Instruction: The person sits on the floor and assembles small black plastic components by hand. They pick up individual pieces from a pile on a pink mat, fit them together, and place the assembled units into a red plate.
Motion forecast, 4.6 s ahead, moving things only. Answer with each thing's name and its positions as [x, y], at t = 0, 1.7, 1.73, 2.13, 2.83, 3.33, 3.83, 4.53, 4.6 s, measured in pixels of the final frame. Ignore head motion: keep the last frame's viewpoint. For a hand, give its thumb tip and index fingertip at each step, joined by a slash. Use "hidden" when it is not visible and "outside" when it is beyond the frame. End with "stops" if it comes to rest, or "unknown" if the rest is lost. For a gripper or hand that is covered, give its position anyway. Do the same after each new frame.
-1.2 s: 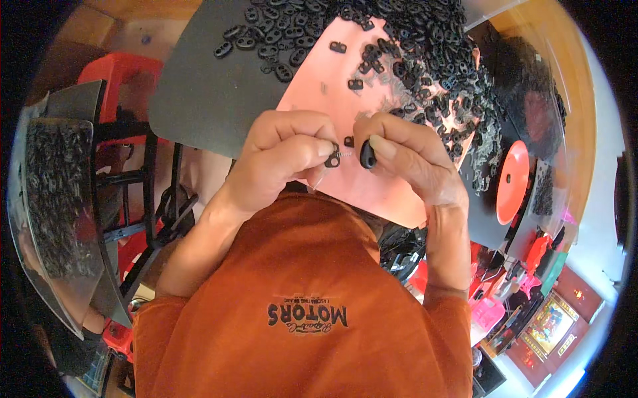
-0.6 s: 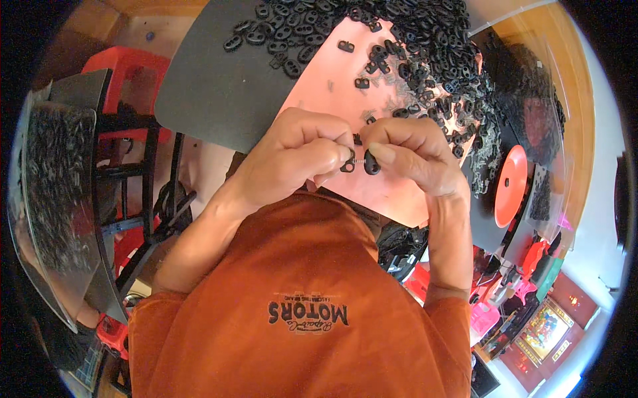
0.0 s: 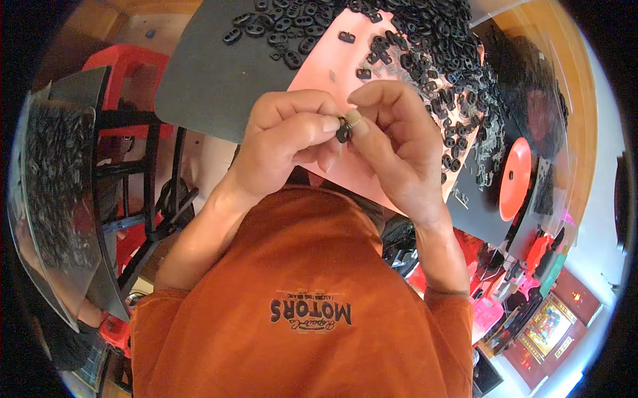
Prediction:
black two-hole cord lock insert: [342, 132] [362, 134] [362, 134] [364, 133] [366, 148] hidden hidden [367, 154] [367, 153]
black oval cord lock shell: [347, 127] [371, 129] [371, 129] [368, 125] [371, 147] [363, 159] [367, 156] [372, 153] [371, 152]
left hand: [331, 116]/[338, 139] [357, 139]/[345, 156] [357, 139]/[346, 156] [355, 130]/[352, 154] [359, 134]/[338, 163] [356, 146]/[329, 167] [354, 145]/[328, 166] [357, 144]/[335, 167] [358, 142]/[337, 166]
right hand: [353, 121]/[353, 112] [374, 122]/[379, 134] [373, 123]/[380, 136] [362, 138]/[378, 129] [356, 169]/[372, 127] [344, 172]/[372, 153] [335, 175]/[370, 160] [384, 145]/[385, 154] [382, 147]/[386, 152]

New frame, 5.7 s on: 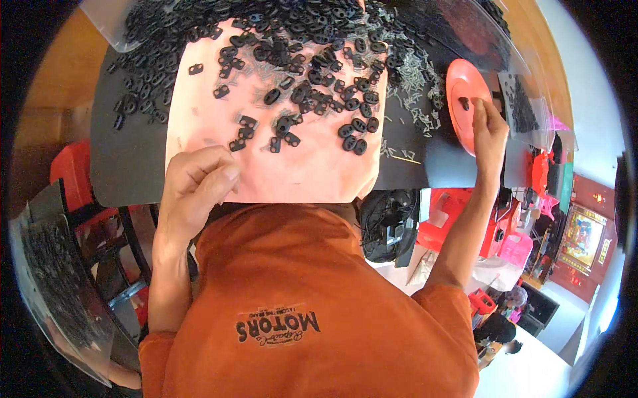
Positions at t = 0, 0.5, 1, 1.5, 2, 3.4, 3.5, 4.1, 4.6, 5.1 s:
black two-hole cord lock insert: [195, 70] [195, 70] [197, 68] [248, 97] hidden [240, 90] stops
black oval cord lock shell: [271, 97] hidden hidden hidden hidden [240, 130] [246, 133] [251, 140] [236, 136] [214, 106]
left hand: [234, 166]/[228, 188] [245, 184]/[226, 195] [247, 188]/[233, 197] [245, 191]/[234, 201] [251, 187]/[241, 194] [232, 138]/[237, 150] [238, 139]/[242, 150] [240, 143]/[242, 162] [225, 139]/[231, 153] [208, 113]/[217, 126]
right hand: [475, 101]/[470, 101] [284, 114]/[271, 96] [225, 81]/[212, 64] [264, 106]/[269, 101] [251, 89]/[241, 79] [245, 127]/[246, 124] [252, 130]/[250, 124] [268, 154]/[250, 124] [265, 151]/[241, 123] [220, 109]/[223, 102]

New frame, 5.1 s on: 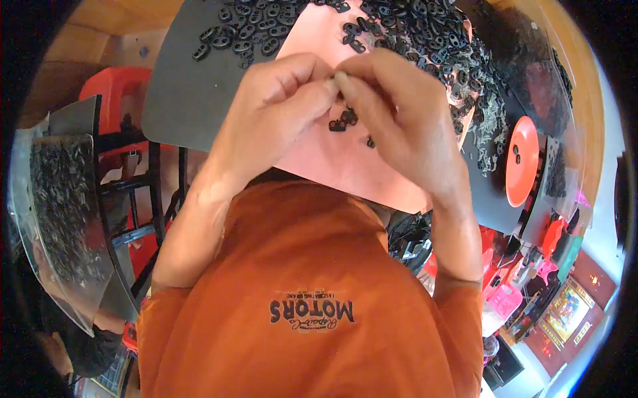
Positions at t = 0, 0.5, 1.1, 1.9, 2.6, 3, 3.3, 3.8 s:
black two-hole cord lock insert: [357, 74] [357, 73] [340, 69] [400, 82] [335, 149] [340, 156] [341, 161] [343, 162]
black oval cord lock shell: [336, 82] [322, 40] stops
left hand: [331, 86]/[332, 102] [320, 59]/[316, 65] [338, 78]/[347, 93] [372, 60]/[387, 69] [321, 143]/[307, 161] [330, 155]/[306, 165] [330, 162]/[318, 172] [329, 166]/[323, 170]
right hand: [347, 88]/[348, 82] [363, 80]/[374, 73] [354, 78]/[351, 67] [421, 60]/[407, 72] [387, 112]/[384, 95] [394, 80]/[388, 67] [359, 81]/[356, 70] [333, 78]/[332, 71]

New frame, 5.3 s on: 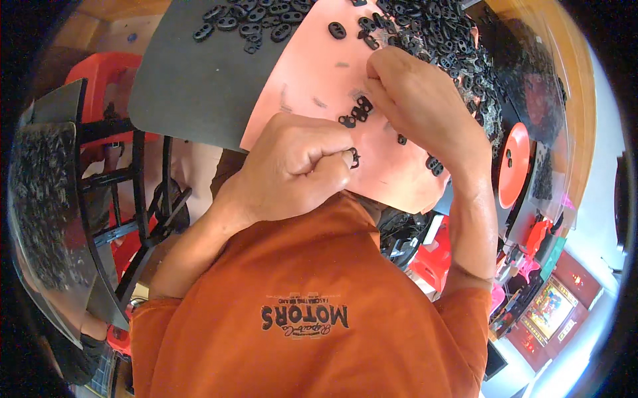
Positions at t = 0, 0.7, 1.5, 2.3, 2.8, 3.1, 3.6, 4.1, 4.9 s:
black two-hole cord lock insert: [354, 158] [367, 131] [365, 135] [365, 138] [360, 145] [362, 146] [361, 148] [369, 152] [368, 153]
small metal coil spring: hidden hidden [370, 125] [371, 128] [370, 136] [369, 140] [368, 148] hidden hidden
left hand: [342, 157]/[316, 165] [357, 133]/[355, 148] [354, 140]/[346, 150] [352, 145]/[349, 154] [350, 146]/[339, 157] [351, 144]/[341, 157] [351, 149]/[342, 163] [360, 152]/[336, 161] [358, 154]/[341, 163]
right hand: [376, 81]/[384, 76] [393, 117]/[395, 112] [377, 126]/[376, 129] [377, 125]/[378, 131] [370, 136]/[373, 139] [372, 138]/[374, 142] [376, 148]/[379, 143] [385, 120]/[385, 122] [359, 44]/[355, 32]

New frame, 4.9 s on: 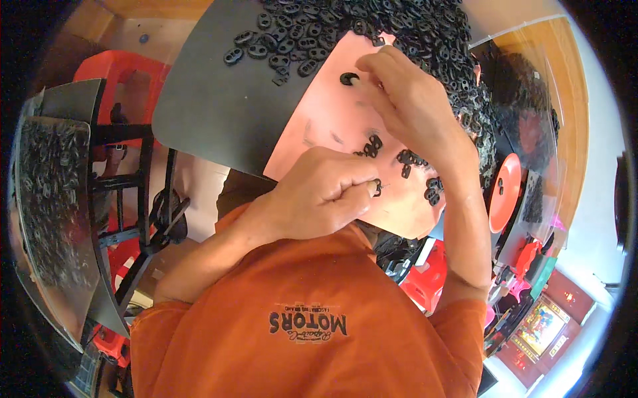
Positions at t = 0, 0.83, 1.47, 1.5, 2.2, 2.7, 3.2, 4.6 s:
black two-hole cord lock insert: [377, 187] [369, 180] [363, 176] [363, 176] [367, 181] [368, 181] [363, 174] [369, 176]
black oval cord lock shell: [349, 79] [382, 143] [379, 173] [379, 173] [380, 170] [380, 172] [399, 177] [381, 168]
left hand: [369, 187]/[352, 194] [359, 181]/[353, 192] [355, 172]/[358, 189] [355, 171]/[358, 189] [359, 177]/[363, 193] [360, 180]/[366, 188] [355, 166]/[347, 188] [361, 170]/[360, 189]
right hand: [374, 84]/[372, 72] [385, 128]/[378, 139] [381, 160]/[370, 166] [379, 160]/[369, 165] [384, 160]/[369, 152] [382, 162]/[371, 158] [399, 161]/[390, 182] [374, 175]/[368, 169]

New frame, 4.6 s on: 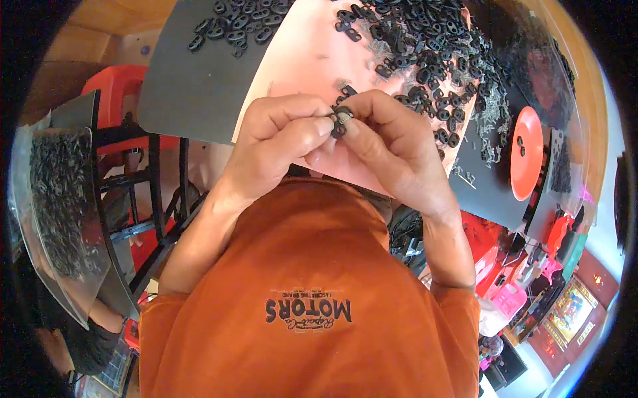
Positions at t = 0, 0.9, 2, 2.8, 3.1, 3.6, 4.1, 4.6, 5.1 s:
black two-hole cord lock insert: [337, 126] [339, 107] [346, 132] [348, 128] [348, 127] [349, 125] [344, 125] [344, 119] [344, 135]
black oval cord lock shell: [344, 113] [344, 137] [371, 118] [368, 118] [368, 117] [357, 117] [354, 119] [350, 115] [349, 133]
left hand: [325, 120]/[330, 143] [324, 110]/[339, 124] [335, 127]/[328, 152] [336, 132]/[330, 150] [335, 131]/[329, 149] [337, 131]/[330, 150] [337, 130]/[331, 150] [331, 119]/[329, 150] [334, 119]/[317, 152]
right hand: [344, 125]/[340, 122] [348, 145]/[349, 132] [380, 105]/[363, 103] [375, 108]/[366, 102] [376, 108]/[366, 98] [363, 104]/[354, 98] [359, 112]/[359, 121] [334, 145]/[355, 109] [335, 157]/[353, 117]

